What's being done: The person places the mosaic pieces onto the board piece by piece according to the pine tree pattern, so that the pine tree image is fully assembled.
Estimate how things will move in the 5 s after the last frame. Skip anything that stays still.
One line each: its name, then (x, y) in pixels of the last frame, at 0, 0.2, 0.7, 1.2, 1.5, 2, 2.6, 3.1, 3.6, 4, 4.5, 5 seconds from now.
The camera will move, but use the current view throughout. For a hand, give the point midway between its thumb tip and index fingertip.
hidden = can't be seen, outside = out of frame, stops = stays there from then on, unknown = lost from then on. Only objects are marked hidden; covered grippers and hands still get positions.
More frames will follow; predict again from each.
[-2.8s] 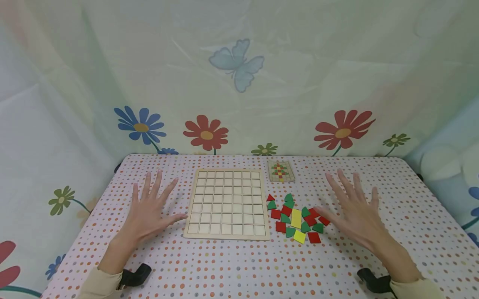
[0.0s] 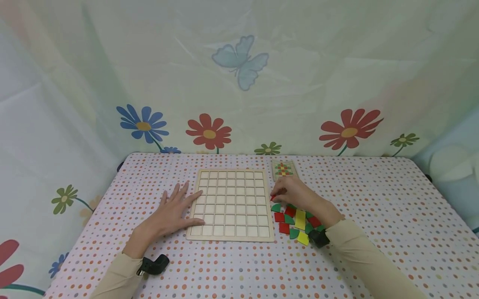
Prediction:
red triangle mosaic piece: (272, 199) (272, 199) (273, 198) (273, 198) (273, 198) (263, 188) (235, 175) (232, 175) stops
right hand: (282, 199) (282, 199) (283, 199) (282, 199) (283, 198) (274, 188) (244, 173) (240, 172) stops

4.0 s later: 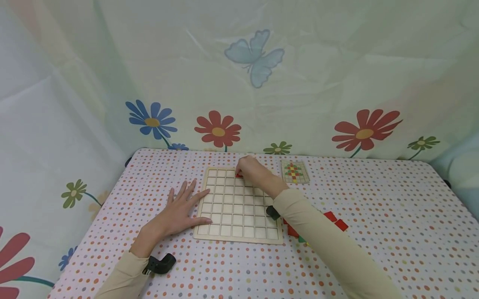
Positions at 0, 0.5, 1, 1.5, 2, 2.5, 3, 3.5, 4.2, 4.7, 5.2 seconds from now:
green quarter-circle mosaic piece: (284, 210) (284, 210) (284, 210) (284, 210) (284, 210) (284, 210) (283, 209) (284, 210) (276, 194) (236, 181) (230, 182)
right hand: (249, 176) (249, 174) (248, 173) (276, 182) (300, 208) (290, 212) (291, 212) (293, 213) (288, 193) (247, 179) (240, 180)

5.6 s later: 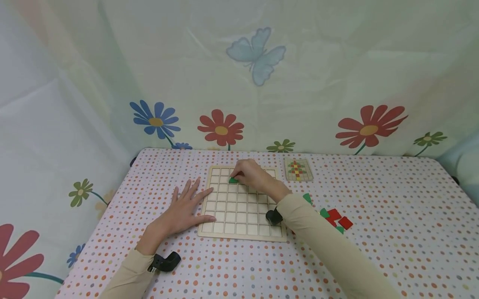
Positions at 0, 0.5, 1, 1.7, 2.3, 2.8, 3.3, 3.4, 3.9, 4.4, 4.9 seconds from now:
red square mosaic piece: (293, 218) (293, 218) (293, 218) (293, 218) (293, 218) (292, 216) (292, 216) (292, 216) (294, 218) (293, 206) (261, 184)
right hand: (243, 179) (242, 179) (245, 184) (311, 220) (298, 222) (296, 221) (297, 221) (297, 221) (302, 221) (302, 209) (269, 183)

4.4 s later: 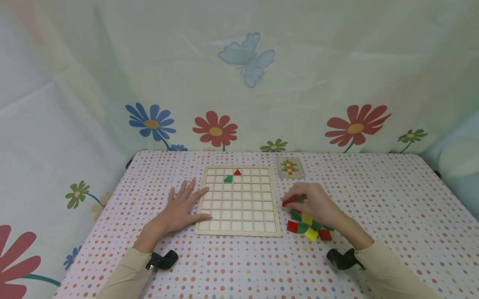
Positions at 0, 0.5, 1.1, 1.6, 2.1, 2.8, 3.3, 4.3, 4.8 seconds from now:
red square mosaic piece: (287, 203) (255, 182) (238, 177) stops
right hand: (294, 205) (263, 181) (247, 176) (246, 177) (245, 176) (246, 179) (271, 196) (304, 234) (306, 234)

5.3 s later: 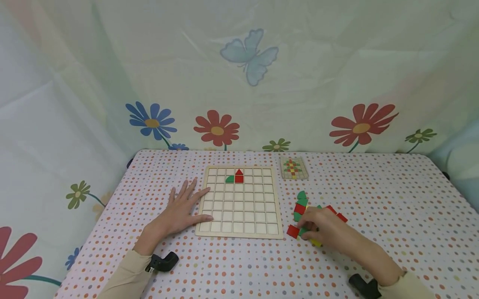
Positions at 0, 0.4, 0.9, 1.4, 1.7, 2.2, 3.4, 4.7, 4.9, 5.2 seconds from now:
green quarter-circle mosaic piece: (303, 232) (302, 231) (296, 219) (277, 209) (270, 204) (263, 186) (248, 178) stops
right hand: (310, 237) (310, 236) (302, 224) (286, 212) (278, 207) (270, 188) (257, 177) (275, 189) (286, 207) (300, 220)

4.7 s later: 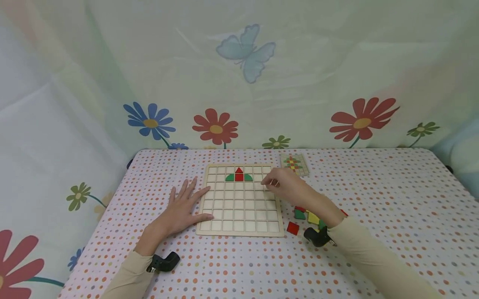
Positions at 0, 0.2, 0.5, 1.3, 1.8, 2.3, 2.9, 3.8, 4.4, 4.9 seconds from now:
green quarter-circle mosaic piece: (299, 215) (299, 215) (299, 215) (296, 214) (296, 215) (279, 208) (244, 199) (220, 185) stops
right hand: (275, 187) (286, 204) (301, 218) (302, 218) (302, 220) (283, 213) (252, 202) (229, 183) stops

